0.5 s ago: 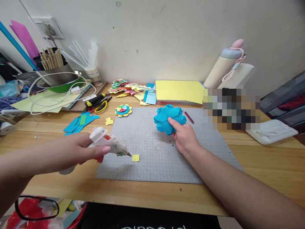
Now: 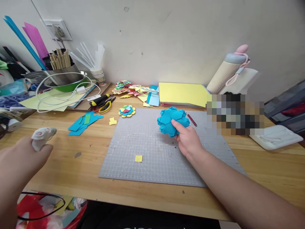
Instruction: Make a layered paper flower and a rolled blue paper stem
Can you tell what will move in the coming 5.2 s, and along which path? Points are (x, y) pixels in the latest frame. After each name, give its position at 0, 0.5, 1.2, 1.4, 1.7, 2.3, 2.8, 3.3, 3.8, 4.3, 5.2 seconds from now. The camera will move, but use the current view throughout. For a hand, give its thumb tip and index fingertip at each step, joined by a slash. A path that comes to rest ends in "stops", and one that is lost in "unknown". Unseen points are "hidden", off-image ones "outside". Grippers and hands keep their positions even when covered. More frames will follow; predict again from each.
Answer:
white hot glue gun: (81, 141) (52, 141) stops
blue paper flower: (173, 122) (173, 121) (173, 122) (173, 122) (173, 122) (173, 122) (161, 135) (159, 139) (158, 139) (158, 139) (156, 136)
small yellow paper square: (138, 158) (138, 158) (138, 158) (138, 158) (138, 158) (133, 161) (146, 129) (154, 130) (155, 134) stops
right hand: (171, 119)/(171, 119) (171, 119)/(170, 118) (171, 119)/(170, 118) (171, 119)/(170, 118) (171, 119)/(170, 118) (171, 119)/(170, 118) (158, 133)/(156, 131) (157, 137)/(156, 138) (157, 138)/(158, 140) (158, 138)/(161, 142) (156, 137)/(155, 139)

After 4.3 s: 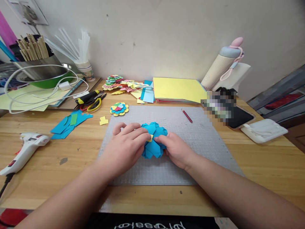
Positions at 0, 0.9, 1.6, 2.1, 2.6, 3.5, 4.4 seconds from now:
blue paper flower: (153, 139) (151, 137) (150, 142) (151, 142) (150, 142) (150, 142) (146, 133)
small yellow paper square: (151, 138) (151, 135) (148, 140) (148, 140) (147, 139) (147, 140) (142, 132)
left hand: (144, 141)/(150, 141) (140, 133)/(140, 125) (147, 134)/(142, 135) (147, 134)/(142, 136) (146, 133)/(141, 136) (148, 134)/(142, 137) (142, 131)/(137, 133)
right hand: (153, 139)/(157, 143) (152, 137)/(150, 140) (148, 140)/(146, 139) (148, 140)/(147, 140) (148, 143)/(146, 138) (149, 138)/(146, 139) (150, 135)/(151, 144)

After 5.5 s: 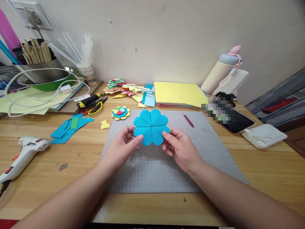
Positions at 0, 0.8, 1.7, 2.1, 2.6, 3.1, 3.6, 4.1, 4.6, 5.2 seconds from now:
blue paper flower: (152, 127) (148, 137) (148, 139) (146, 131) (148, 135) (149, 138) (149, 138) (147, 141) (145, 143) (151, 144)
left hand: (145, 135)/(141, 132) (142, 132)/(139, 131) (144, 136)/(138, 137) (140, 133)/(137, 133) (139, 129)/(137, 127) (142, 133)/(138, 136) (142, 134)/(137, 136) (146, 137)/(142, 137) (145, 139)/(143, 139) (145, 145)/(143, 142)
right hand: (161, 132)/(162, 138) (158, 135)/(157, 137) (158, 136)/(161, 140) (159, 135)/(158, 137) (156, 138)/(159, 143) (157, 137)/(159, 142) (157, 137)/(160, 144) (155, 140)/(158, 145) (154, 141)/(154, 141) (160, 144)/(158, 143)

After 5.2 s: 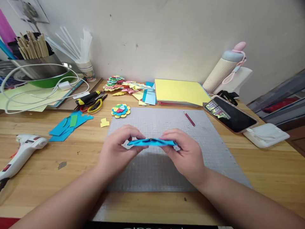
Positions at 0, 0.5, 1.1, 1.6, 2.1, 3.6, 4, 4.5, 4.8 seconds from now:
blue paper flower: (152, 142) (154, 158) (154, 156) (153, 160) (153, 165) (148, 146) (142, 137) stops
small yellow paper square: hidden (153, 148) (152, 147) (151, 151) (152, 155) hidden hidden hidden hidden
left hand: (145, 144)/(143, 141) (143, 154)/(147, 152) (145, 151)/(147, 151) (149, 158)/(149, 154) (150, 161)/(151, 156) (150, 142)/(151, 144) (143, 134)/(145, 133) (144, 134)/(147, 138) (145, 134)/(145, 137)
right hand: (161, 143)/(159, 142) (170, 153)/(162, 149) (167, 152)/(163, 148) (170, 152)/(162, 154) (170, 157)/(160, 157) (157, 140)/(164, 149) (152, 145)/(154, 150) (152, 144)/(156, 153) (152, 146)/(156, 153)

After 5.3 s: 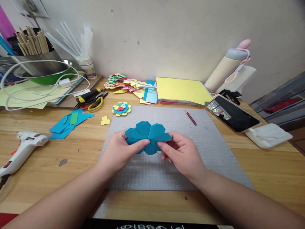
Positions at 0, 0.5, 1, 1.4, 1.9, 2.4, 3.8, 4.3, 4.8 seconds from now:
blue paper flower: (148, 137) (155, 175) (157, 169) (159, 168) (157, 162) (157, 150) (152, 153) (151, 153) (152, 150)
small yellow paper square: hidden (154, 165) (157, 162) (159, 160) (157, 156) (159, 147) (151, 153) (151, 154) (152, 149)
left hand: (151, 140)/(146, 141) (138, 173)/(151, 167) (147, 168)/(154, 165) (145, 168)/(157, 165) (147, 163)/(157, 161) (131, 143)/(146, 141) (156, 152)/(152, 149) (156, 150)/(150, 149) (155, 149)/(154, 145)
right hand: (157, 143)/(159, 146) (163, 133)/(156, 143) (158, 153)/(166, 165) (160, 151)/(168, 163) (160, 148)/(165, 159) (164, 140)/(164, 150) (156, 148)/(158, 159) (155, 149)/(157, 160) (158, 145)/(158, 153)

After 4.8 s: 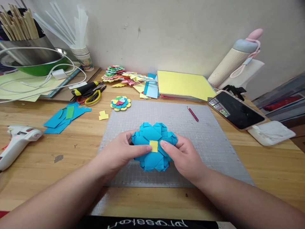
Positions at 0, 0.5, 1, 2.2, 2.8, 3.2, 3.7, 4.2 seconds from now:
blue paper flower: (153, 147) (157, 142) (157, 143) (156, 161) (155, 164) stops
small yellow paper square: (153, 146) (157, 142) (159, 141) (156, 153) (156, 156) (157, 158) (157, 159) (158, 156)
left hand: (156, 146)/(155, 142) (150, 131)/(146, 137) (142, 127)/(141, 138) (152, 161)/(158, 159) (148, 154)/(154, 151) (147, 154)/(154, 153) (146, 154)/(154, 151) (146, 161)/(154, 156)
right hand: (160, 142)/(159, 150) (163, 137)/(160, 142) (164, 136)/(158, 141) (158, 146)/(157, 152) (159, 146)/(161, 157) (160, 147)/(157, 154) (159, 147)/(158, 154) (159, 147)/(156, 153)

